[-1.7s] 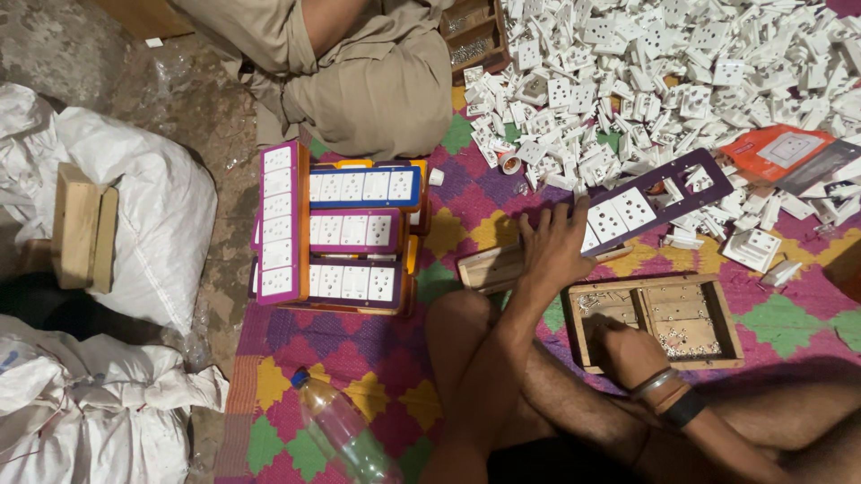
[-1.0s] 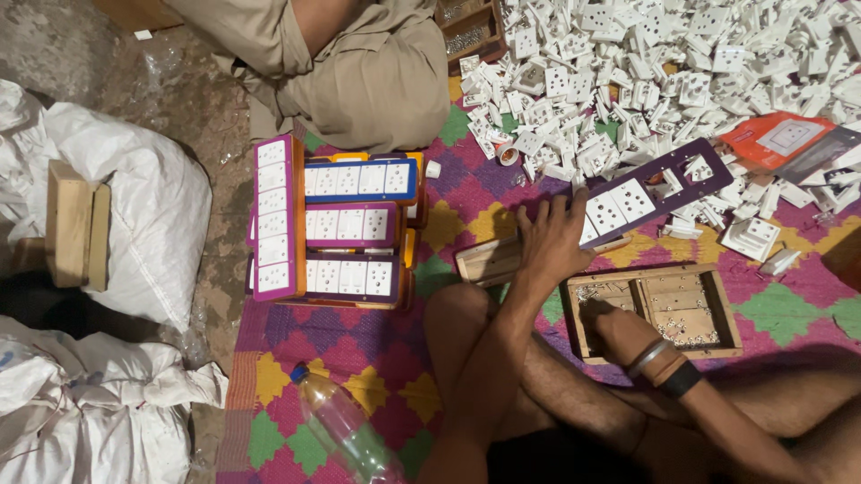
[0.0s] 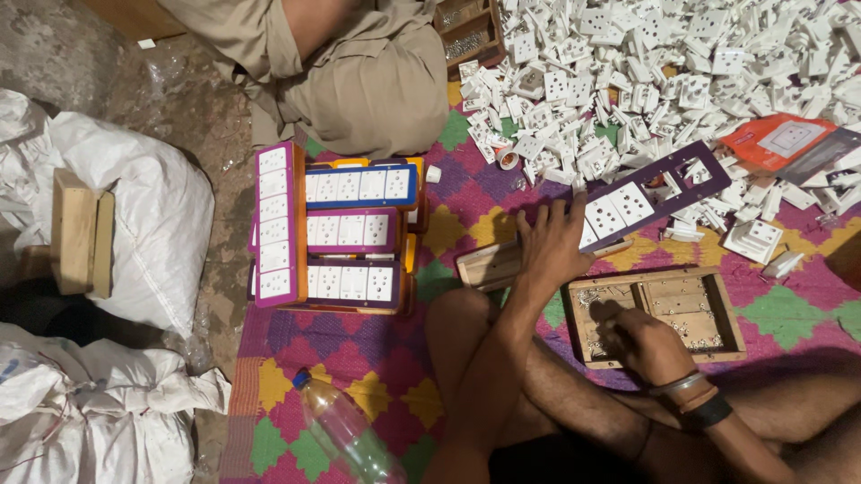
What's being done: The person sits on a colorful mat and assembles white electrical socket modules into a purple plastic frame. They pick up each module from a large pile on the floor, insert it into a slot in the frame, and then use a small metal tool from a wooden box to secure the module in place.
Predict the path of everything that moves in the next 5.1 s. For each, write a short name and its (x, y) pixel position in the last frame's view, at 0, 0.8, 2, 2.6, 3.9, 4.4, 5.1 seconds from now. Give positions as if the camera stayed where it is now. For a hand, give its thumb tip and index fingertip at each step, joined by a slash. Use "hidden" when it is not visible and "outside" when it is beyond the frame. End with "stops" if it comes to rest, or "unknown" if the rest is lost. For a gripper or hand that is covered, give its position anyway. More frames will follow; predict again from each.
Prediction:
purple plastic frame with white sockets: (634, 203) (632, 203) (646, 197) (646, 202) (662, 225) (676, 233) (631, 186)
left hand: (591, 258)/(578, 190) (590, 257)/(578, 189) (591, 257)/(582, 189) (591, 262)/(586, 191) (610, 279)/(607, 210) (630, 288)/(676, 241) (612, 253)/(622, 192)
right hand: (611, 337)/(612, 322) (622, 332)/(618, 321) (655, 204)/(652, 198) (635, 192)/(643, 189) (740, 202)/(728, 206) (744, 209)/(736, 210) (689, 225)/(705, 208)

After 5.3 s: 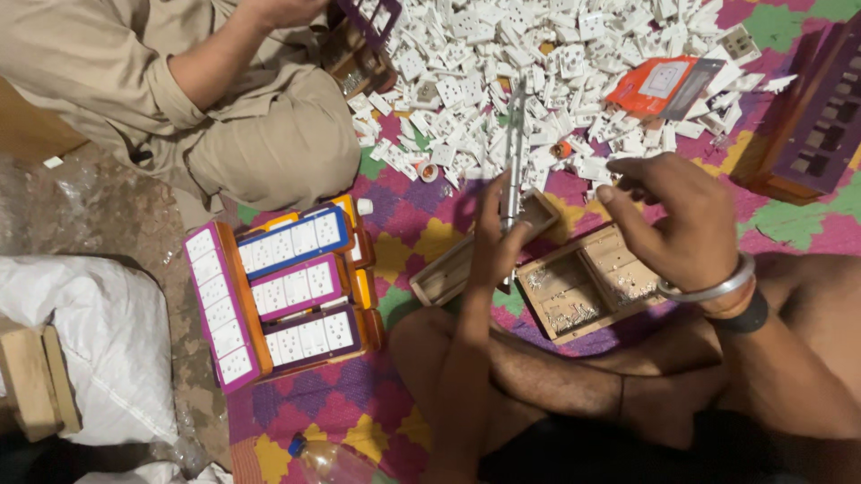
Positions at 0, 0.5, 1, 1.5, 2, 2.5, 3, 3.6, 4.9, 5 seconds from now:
purple plastic frame with white sockets: (514, 177) (502, 177) (490, 176) (486, 176) (504, 170) (526, 179) (526, 182) (544, 183) (522, 190) (522, 190)
left hand: (523, 225)/(508, 171) (488, 222)/(497, 169) (476, 222)/(489, 173) (476, 223)/(488, 176) (483, 232)/(500, 198) (509, 225)/(515, 185) (517, 221)/(521, 177) (525, 229)/(536, 183) (506, 223)/(541, 207) (505, 225)/(539, 209)
right hand: (607, 194)/(619, 176) (582, 271)/(590, 257) (566, 306)/(567, 297) (565, 313)/(551, 299) (619, 284)/(620, 264) (611, 284)/(612, 279) (620, 283)/(625, 275) (577, 174)/(574, 176) (559, 204)/(549, 182) (565, 199)/(561, 167)

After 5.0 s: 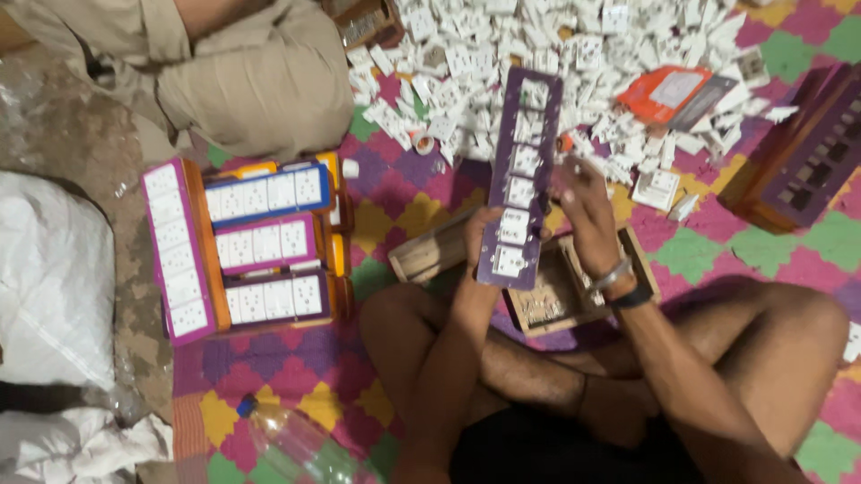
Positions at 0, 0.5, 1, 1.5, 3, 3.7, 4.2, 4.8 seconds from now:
left hand: (496, 211)/(533, 199) (499, 210)/(530, 200) (490, 211)/(519, 179) (500, 211)/(519, 178) (505, 212)/(503, 169) (506, 214)/(516, 175) (509, 213)/(509, 174) (510, 213)/(510, 168)
right hand: (562, 194)/(562, 160) (541, 218)/(538, 179) (583, 234)/(576, 229) (583, 282)/(583, 269) (589, 288)/(589, 275) (587, 290)/(585, 282) (599, 279)/(604, 269) (597, 275)/(600, 254)

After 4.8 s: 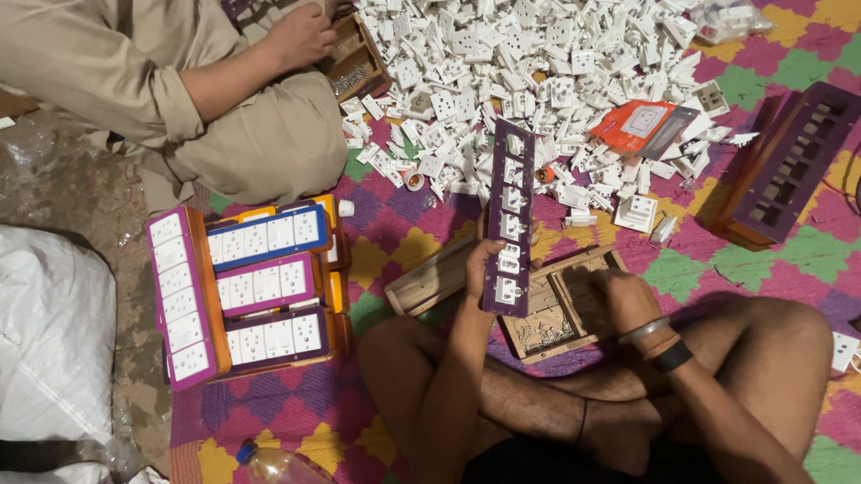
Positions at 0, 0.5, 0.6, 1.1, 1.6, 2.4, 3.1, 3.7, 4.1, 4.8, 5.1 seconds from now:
purple plastic frame with white sockets: (510, 216) (519, 215) (520, 214) (519, 210) (519, 205) (520, 208) (526, 212) (530, 215) stops
left hand: (499, 242)/(497, 201) (506, 244)/(506, 199) (507, 244)/(510, 199) (503, 245)/(510, 205) (503, 243)/(507, 197) (506, 243)/(508, 194) (512, 245)/(514, 198) (517, 248)/(519, 201) (519, 251)/(519, 199) (521, 253)/(523, 197) (524, 253)/(527, 198)
right hand: (590, 299)/(591, 278) (563, 230)/(563, 229) (557, 217)/(557, 215) (538, 187)/(537, 186) (523, 192)/(523, 187) (520, 189)/(523, 183) (523, 185)/(533, 182) (535, 180)/(546, 172) (531, 188)/(546, 179) (537, 194)/(549, 188) (542, 190)/(550, 186)

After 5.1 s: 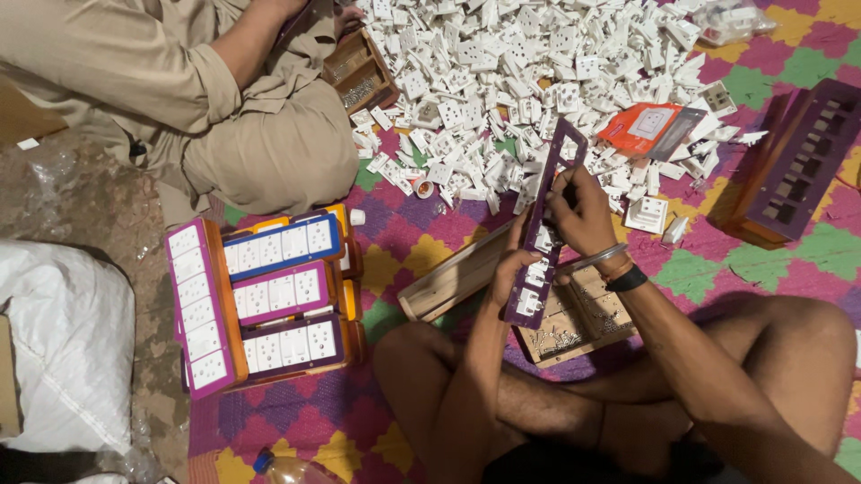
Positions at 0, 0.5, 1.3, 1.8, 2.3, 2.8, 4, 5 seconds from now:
purple plastic frame with white sockets: (545, 223) (546, 227) (555, 236) (555, 237) (556, 241) (557, 242) (558, 243) (561, 248)
left hand: (535, 256)/(536, 202) (536, 257)/(538, 204) (543, 264)/(548, 214) (543, 265)/(548, 215) (548, 267)/(553, 216) (550, 266)/(554, 219) (553, 268)/(557, 220) (556, 268)/(561, 223)
right hand: (551, 194)/(559, 189) (553, 202)/(562, 195) (563, 212)/(569, 205) (564, 211)/(570, 205) (568, 216)/(571, 210) (571, 216)/(572, 212) stops

